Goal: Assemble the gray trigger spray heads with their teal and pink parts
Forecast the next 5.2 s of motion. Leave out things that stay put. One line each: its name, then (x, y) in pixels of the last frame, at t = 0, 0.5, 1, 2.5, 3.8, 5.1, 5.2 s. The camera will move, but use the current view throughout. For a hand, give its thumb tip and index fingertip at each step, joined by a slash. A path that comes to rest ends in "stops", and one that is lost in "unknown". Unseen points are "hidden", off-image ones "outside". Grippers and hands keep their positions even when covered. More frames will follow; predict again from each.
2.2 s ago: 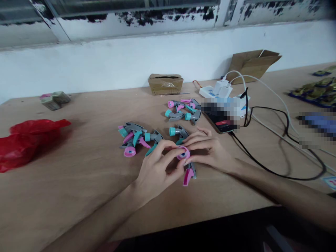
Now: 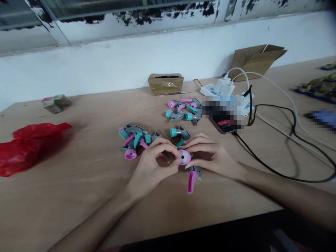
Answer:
gray spray head with pink collar and trigger: (191, 167) (191, 168) (185, 154) (150, 123) stops
gray spray head with teal collar and trigger: (181, 134) (181, 134) (181, 134) (189, 155) (192, 165) stops
left hand: (180, 161)/(181, 158) (177, 161)/(178, 162) (166, 150)/(167, 153) (180, 158)/(178, 149) (184, 163)/(182, 160) (185, 166)/(184, 160) (185, 166)/(184, 159)
right hand: (188, 168)/(182, 155) (185, 166)/(180, 156) (180, 152)/(179, 144) (182, 161)/(178, 146) (180, 152)/(171, 135) (186, 162)/(176, 149) (192, 172)/(180, 157)

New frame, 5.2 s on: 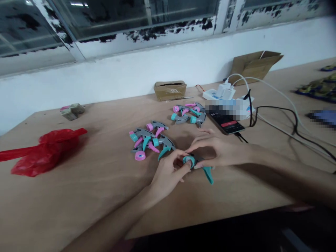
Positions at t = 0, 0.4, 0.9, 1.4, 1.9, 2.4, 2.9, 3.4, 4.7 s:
left hand: (193, 163)/(191, 158) (192, 164)/(182, 159) (192, 167)/(184, 160) (192, 166)/(187, 161) (192, 170)/(188, 163) (190, 174)/(189, 164) (189, 169)/(189, 158) (186, 164)/(189, 165) (186, 157)/(183, 157)
right hand: (199, 168)/(187, 155) (192, 168)/(187, 159) (192, 171)/(190, 163) (193, 168)/(190, 161) (193, 170)/(189, 163) (194, 168)/(190, 165) (194, 164)/(191, 161) (194, 163)/(192, 159) (193, 165)/(190, 152)

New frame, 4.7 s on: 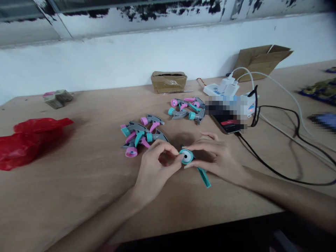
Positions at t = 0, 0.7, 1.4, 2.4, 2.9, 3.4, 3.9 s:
gray spray head with teal collar and trigger: (194, 163) (195, 165) (190, 142) (176, 129) stops
gray spray head with teal collar and trigger: (179, 113) (179, 113) (179, 113) (175, 105) (192, 160) (193, 167) (188, 164)
left hand: (181, 157)/(177, 157) (180, 166)/(180, 166) (180, 161)/(186, 160) (172, 156)/(177, 158) (186, 164)/(186, 163) (188, 174)/(186, 176) (185, 171)/(185, 172)
right hand: (188, 166)/(185, 152) (187, 168)/(183, 157) (182, 144)/(181, 136) (167, 113)/(173, 113) (189, 170)/(184, 154) (188, 180)/(188, 170) (185, 175)/(184, 167)

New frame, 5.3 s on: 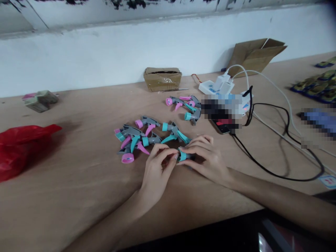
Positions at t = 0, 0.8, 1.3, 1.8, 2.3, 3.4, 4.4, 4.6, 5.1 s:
gray spray head with teal collar and trigger: (186, 154) (188, 156) (185, 165) (185, 165) (184, 164) (189, 155) (187, 161) stops
left hand: (176, 158)/(181, 156) (178, 162)/(179, 156) (185, 171)/(184, 165) (182, 173)/(182, 166) (180, 173)/(183, 165) (172, 158)/(174, 162) (180, 168)/(181, 170) (180, 169)/(182, 169) (179, 168)/(180, 171)
right hand: (181, 161)/(181, 153) (186, 165)/(181, 150) (185, 175)/(184, 165) (186, 174)/(198, 171) (185, 173)/(199, 172) (189, 165)/(185, 151) (188, 172)/(181, 160) (188, 174)/(182, 161) (187, 171)/(180, 159)

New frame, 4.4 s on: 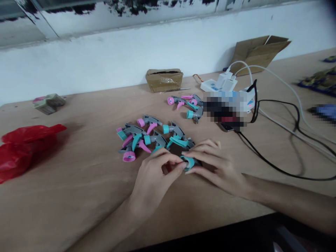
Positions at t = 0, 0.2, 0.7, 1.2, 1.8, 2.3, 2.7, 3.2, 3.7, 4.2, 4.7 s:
gray spray head with teal collar and trigger: (190, 159) (192, 160) (191, 159) (172, 134) (154, 126) stops
gray spray head with teal collar and trigger: (197, 113) (197, 113) (197, 113) (197, 113) (194, 114) (194, 118) (197, 148) (191, 156) (192, 160) stops
left hand: (182, 166)/(184, 168) (182, 167)/(185, 167) (181, 166)/(182, 169) (163, 153)/(166, 154) (182, 176)/(185, 181) (178, 168)/(183, 174) (186, 158)/(188, 151) (196, 164)/(188, 146) (194, 166)/(195, 157) (195, 163)/(194, 150) (191, 162)/(194, 154)
right hand: (192, 170)/(183, 157) (192, 172)/(185, 158) (190, 168)/(182, 156) (172, 144)/(165, 134) (183, 121)/(182, 110) (186, 122)/(190, 116) (200, 157)/(196, 149) (193, 169)/(193, 158) (194, 167)/(192, 160) (195, 167)/(188, 154) (194, 167)/(189, 157)

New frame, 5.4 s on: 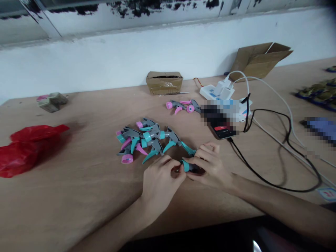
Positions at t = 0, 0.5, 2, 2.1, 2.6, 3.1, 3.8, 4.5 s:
gray spray head with teal collar and trigger: (190, 164) (192, 158) (189, 161) (188, 161) (190, 161) (191, 162) (184, 134) (177, 134)
left hand: (179, 166)/(179, 172) (171, 159)/(172, 163) (180, 169)/(181, 169) (180, 169)/(181, 168) (184, 170)/(186, 170) (183, 169)/(186, 169) (170, 159)/(175, 157) (175, 164)/(178, 163)
right hand: (187, 168)/(185, 161) (188, 163)/(191, 157) (187, 172)/(185, 160) (187, 172)/(184, 160) (187, 177)/(184, 165) (186, 176)/(185, 165) (181, 142)/(181, 133) (167, 109)/(168, 103)

